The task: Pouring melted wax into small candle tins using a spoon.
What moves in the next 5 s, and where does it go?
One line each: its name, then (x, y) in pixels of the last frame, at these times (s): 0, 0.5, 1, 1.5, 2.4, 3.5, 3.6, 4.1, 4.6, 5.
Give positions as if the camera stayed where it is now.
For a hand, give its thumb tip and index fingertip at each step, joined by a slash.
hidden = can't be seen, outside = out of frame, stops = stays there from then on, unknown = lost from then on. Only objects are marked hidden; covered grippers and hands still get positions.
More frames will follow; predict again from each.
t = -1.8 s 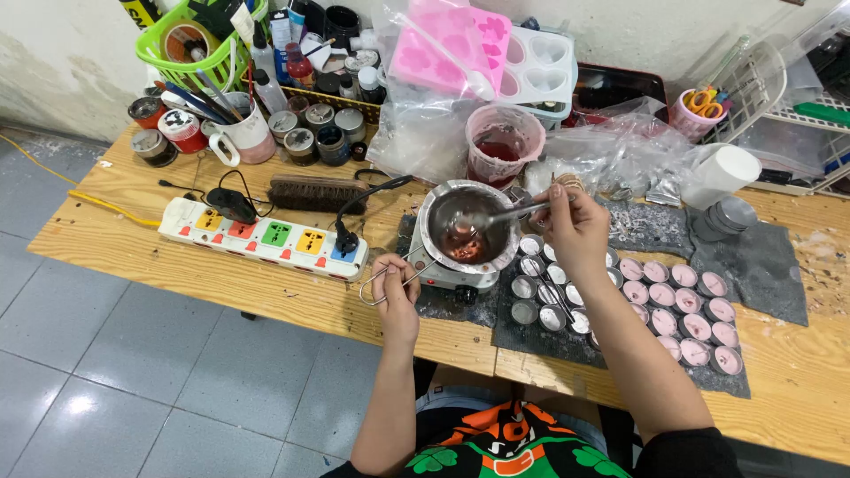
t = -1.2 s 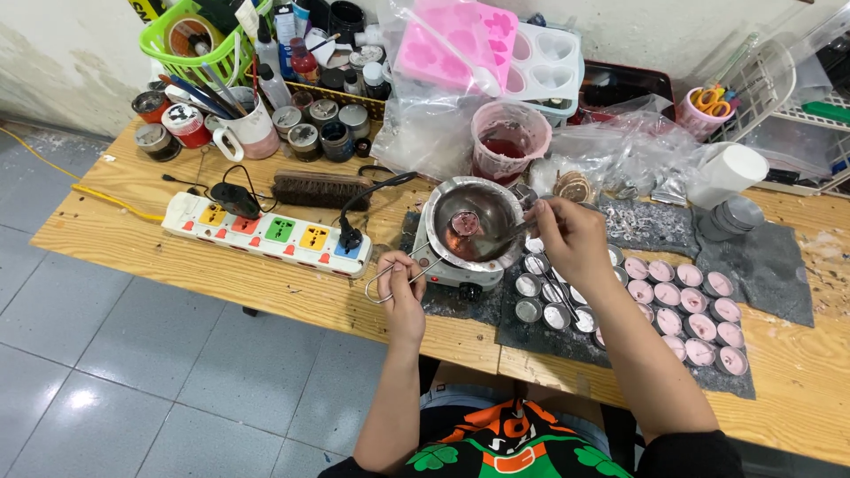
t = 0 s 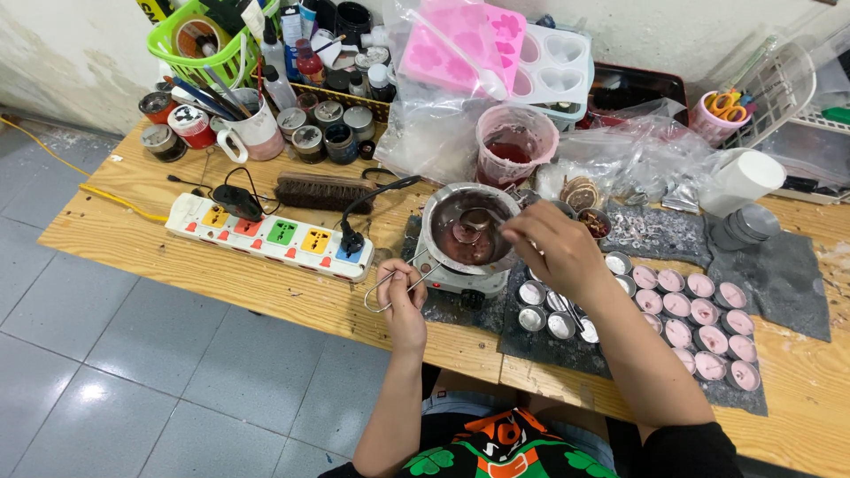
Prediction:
metal spoon: (494, 223) (486, 228) (491, 226) (513, 256) (499, 226) (502, 242) (498, 240) (502, 240) (516, 230) (510, 236)
small silver candle tin: (465, 232) (464, 233) (466, 237) (473, 247) (473, 241) (469, 247) (473, 242) (460, 251) (463, 246) (466, 255)
right hand: (506, 234)/(510, 229) (496, 244)/(496, 234) (519, 257)/(518, 249) (560, 287)/(553, 277) (518, 249)/(516, 242) (548, 281)/(543, 271) (522, 296)/(523, 280) (562, 262)/(546, 259) (536, 242)/(535, 237) (528, 240)/(527, 238)

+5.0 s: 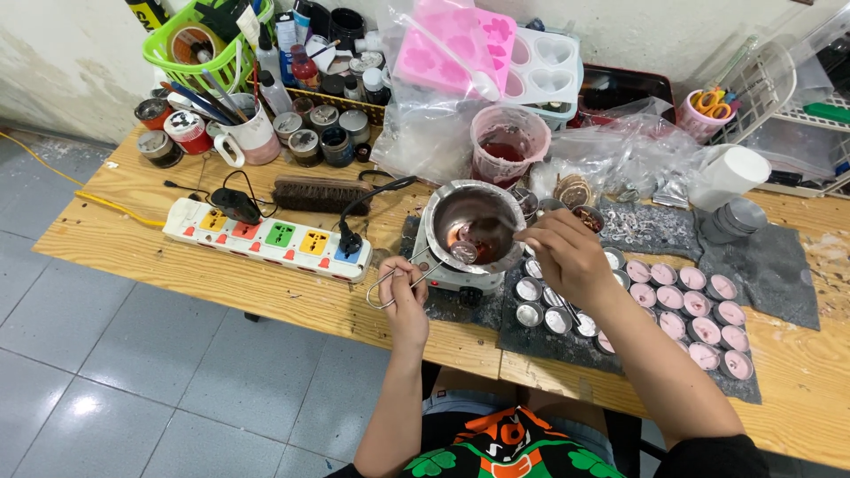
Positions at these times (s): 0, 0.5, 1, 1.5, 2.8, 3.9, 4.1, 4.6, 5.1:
metal tweezers: (564, 305) (564, 305) (564, 305) (564, 305) (518, 221) (569, 273) (571, 276) (614, 261) (659, 300)
small silver candle tin: (464, 252) (468, 252) (475, 251) (487, 246) (481, 237) (517, 254) (519, 256) (571, 249) (660, 317)
right hand: (524, 236)/(523, 234) (542, 225)/(536, 231) (540, 225)/(535, 230) (554, 267)/(569, 264) (523, 248)/(533, 251) (552, 280)/(561, 275) (553, 280)/(562, 273) (598, 265)/(611, 266) (663, 312)/(662, 312)

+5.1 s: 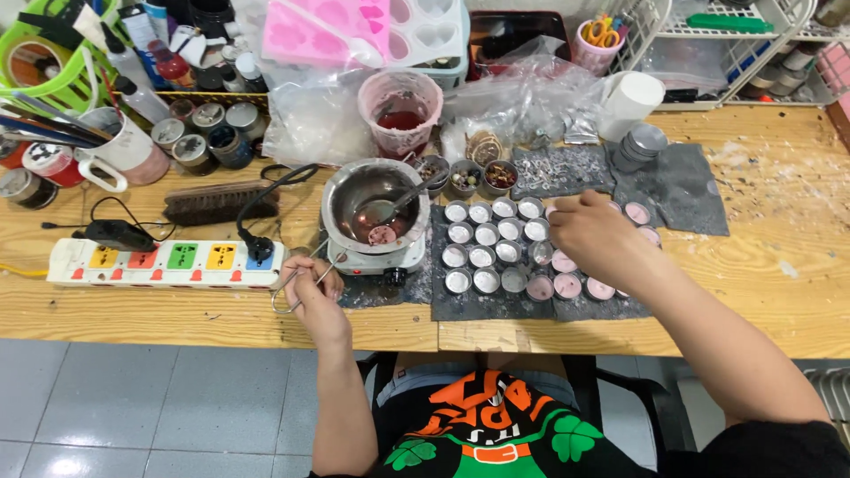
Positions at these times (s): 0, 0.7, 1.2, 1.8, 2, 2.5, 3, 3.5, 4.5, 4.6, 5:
metal tweezers: (551, 235) (553, 246) (509, 235) (505, 265) stops
left hand: (303, 265)/(311, 266) (302, 266)/(310, 266) (304, 265)/(313, 266) (309, 263)/(316, 265) (307, 261)/(317, 263) (307, 261)/(317, 263) (309, 261)/(319, 262) (309, 261)/(317, 262) (328, 274)/(286, 243) (345, 274)/(312, 248) (345, 270)/(323, 261)
right hand: (571, 245)/(571, 246) (559, 265)/(564, 252) (499, 237)/(510, 234) (428, 194)/(416, 187) (429, 185)/(419, 182) (429, 192)/(423, 192) (443, 165)/(432, 175) (423, 196)/(420, 192) (428, 215)/(423, 207) stops

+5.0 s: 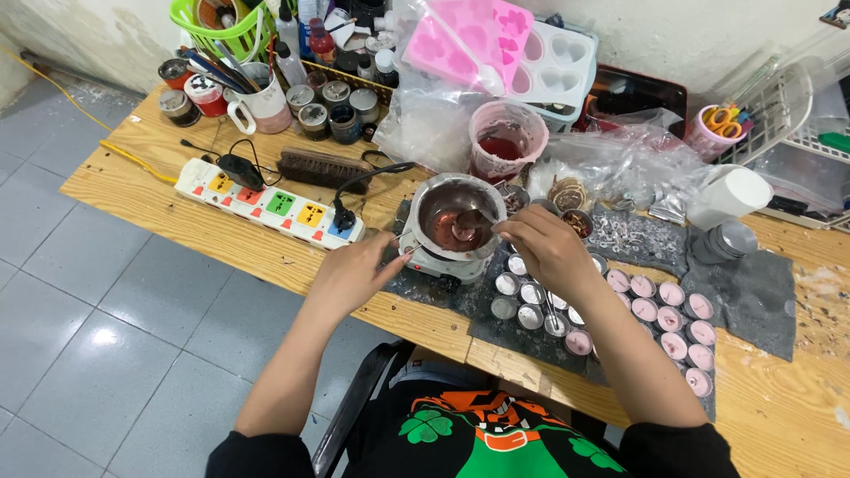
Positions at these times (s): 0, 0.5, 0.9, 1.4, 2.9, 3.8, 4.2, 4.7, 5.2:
left hand: (407, 259)/(390, 245) (409, 263)/(391, 242) (409, 264)/(392, 241) (410, 262)/(392, 241) (410, 263)/(395, 240) (401, 247)/(390, 222) (403, 247)/(393, 223) stops
right hand: (502, 236)/(500, 227) (503, 199)/(504, 208) (497, 228)/(497, 222) (490, 218)/(495, 218) (496, 221)/(491, 221) (495, 218)/(495, 216) (500, 226)/(500, 222) (506, 213)/(506, 215) (500, 189)/(500, 192)

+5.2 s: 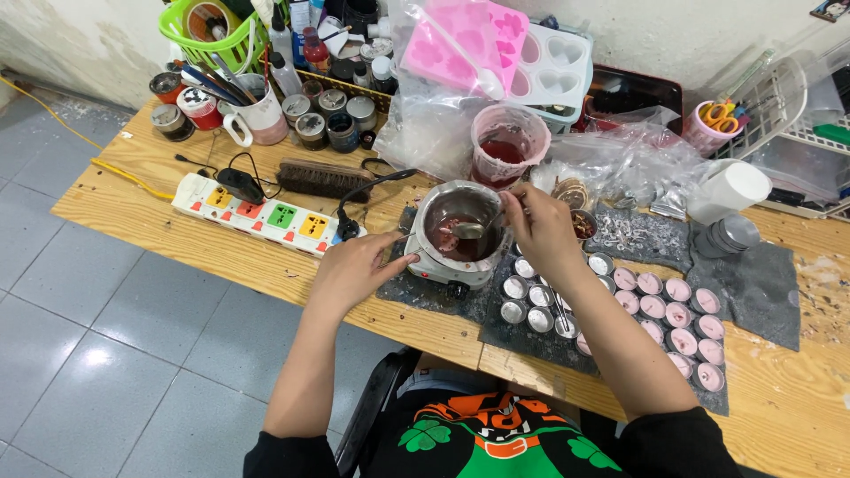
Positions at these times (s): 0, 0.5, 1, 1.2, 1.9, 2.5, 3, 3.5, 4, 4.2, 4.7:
metal spoon: (483, 224) (488, 219) (489, 223) (487, 224) (493, 222) (500, 223) (519, 226) stops
metal tweezers: (560, 309) (560, 309) (560, 309) (560, 309) (560, 309) (560, 309) (558, 279) (498, 222) (467, 230) (458, 230) (470, 230)
left hand: (415, 262)/(399, 237) (415, 261)/(398, 238) (418, 261)/(399, 237) (417, 261)/(399, 236) (418, 262)/(400, 238) (417, 262)/(397, 238) (418, 261)/(399, 236) (414, 262)/(397, 237) (421, 286)/(412, 255) (424, 289)/(415, 254) (412, 279)/(403, 252)
right hand: (508, 195)/(508, 197) (491, 185)/(496, 190) (485, 206)/(495, 201) (484, 209)/(494, 204) (495, 222)/(501, 217) (524, 217)/(533, 198) (551, 295)/(570, 295) (525, 236)/(509, 219) (484, 223)/(477, 218) (473, 229)/(461, 222) (489, 223)/(478, 218)

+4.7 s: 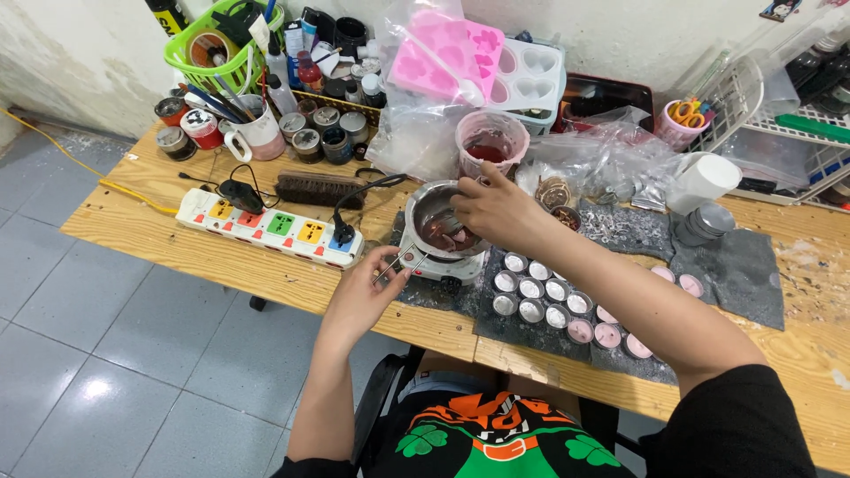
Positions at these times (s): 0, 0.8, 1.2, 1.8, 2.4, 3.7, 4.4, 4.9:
steel melting pot with wire handle: (448, 220) (456, 220) (462, 219) (467, 225) (465, 230) (462, 218) (474, 228) (471, 226)
metal tweezers: (460, 226) (485, 201) (557, 186) (687, 225) (706, 247) (658, 303) (585, 224) (519, 240)
pink tealight candle in tin: (579, 329) (579, 329) (579, 329) (579, 329) (579, 329) (588, 311) (500, 226) (472, 249)
left hand: (408, 276)/(399, 251) (417, 285)/(403, 254) (466, 307)/(468, 284) (548, 266)/(561, 279) (555, 252)/(570, 261) (393, 271)/(407, 267) (383, 262)/(396, 267) (383, 259)/(395, 264)
right hand: (478, 221)/(467, 216) (517, 204)/(516, 199) (580, 202)/(571, 197) (697, 246)/(688, 242) (705, 256)/(704, 249) (645, 299)/(648, 292) (564, 220)/(576, 214) (499, 247)/(504, 236)

